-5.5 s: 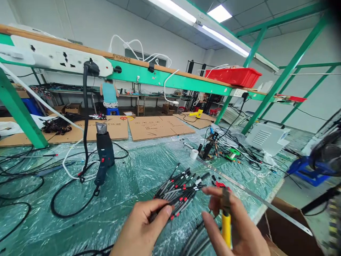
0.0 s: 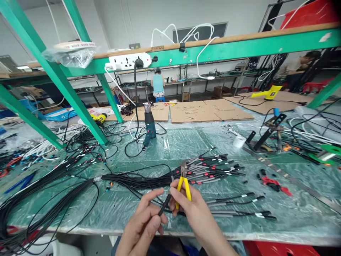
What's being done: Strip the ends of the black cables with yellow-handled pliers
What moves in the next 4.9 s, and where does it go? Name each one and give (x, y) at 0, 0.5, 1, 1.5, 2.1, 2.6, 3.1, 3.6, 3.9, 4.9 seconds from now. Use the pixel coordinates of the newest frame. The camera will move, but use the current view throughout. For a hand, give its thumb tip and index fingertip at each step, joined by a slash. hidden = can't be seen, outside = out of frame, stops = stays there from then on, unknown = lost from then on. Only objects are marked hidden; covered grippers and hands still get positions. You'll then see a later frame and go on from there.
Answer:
yellow-handled pliers: (183, 182) (189, 200) (183, 208) (178, 216) (179, 215) (179, 214) (177, 211) (178, 212) (179, 211) (176, 209)
black cable with gray sleeve: (165, 204) (161, 203) (157, 198) (156, 197) (152, 189) (157, 191) (158, 192) (160, 192) stops
left hand: (159, 214)/(167, 229) (160, 211)/(170, 220) (155, 205)/(161, 226) (156, 205)/(163, 219) (152, 192)/(159, 196) (155, 196)/(162, 200) (159, 203)/(164, 198) (159, 208)/(163, 195) (158, 206)/(166, 198) (158, 204)/(165, 194)
right hand: (171, 186)/(170, 188) (180, 207)/(180, 195) unknown

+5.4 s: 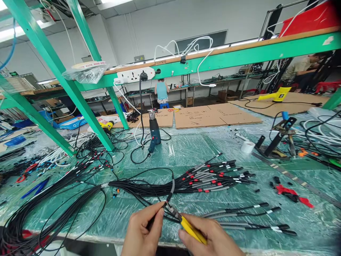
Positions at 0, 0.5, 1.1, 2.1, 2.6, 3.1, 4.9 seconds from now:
left hand: (164, 209)/(169, 204) (166, 207)/(171, 217) (165, 211)/(172, 223) (165, 205)/(163, 231) (166, 206)/(164, 226) (165, 207)/(171, 214) (167, 215)/(166, 239)

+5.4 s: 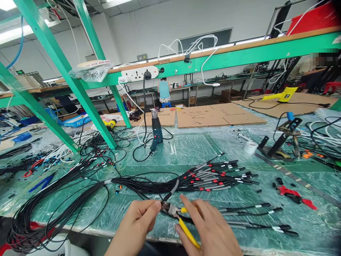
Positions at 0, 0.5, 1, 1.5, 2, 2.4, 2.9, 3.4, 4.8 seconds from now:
left hand: (163, 200)/(150, 223) (164, 201)/(149, 222) (164, 201)/(153, 223) (167, 206)/(151, 224) (168, 207)/(168, 229) (169, 204)/(167, 225) (163, 201)/(168, 222) (161, 207)/(170, 216) (163, 208)/(171, 213)
right hand: (182, 223)/(183, 199) (184, 220)/(180, 198) (184, 220)/(183, 195) (185, 224)/(179, 201) (186, 225)/(180, 200) (176, 228)/(177, 240) (175, 229)/(172, 243) (181, 228)/(179, 202) (184, 223)/(182, 199)

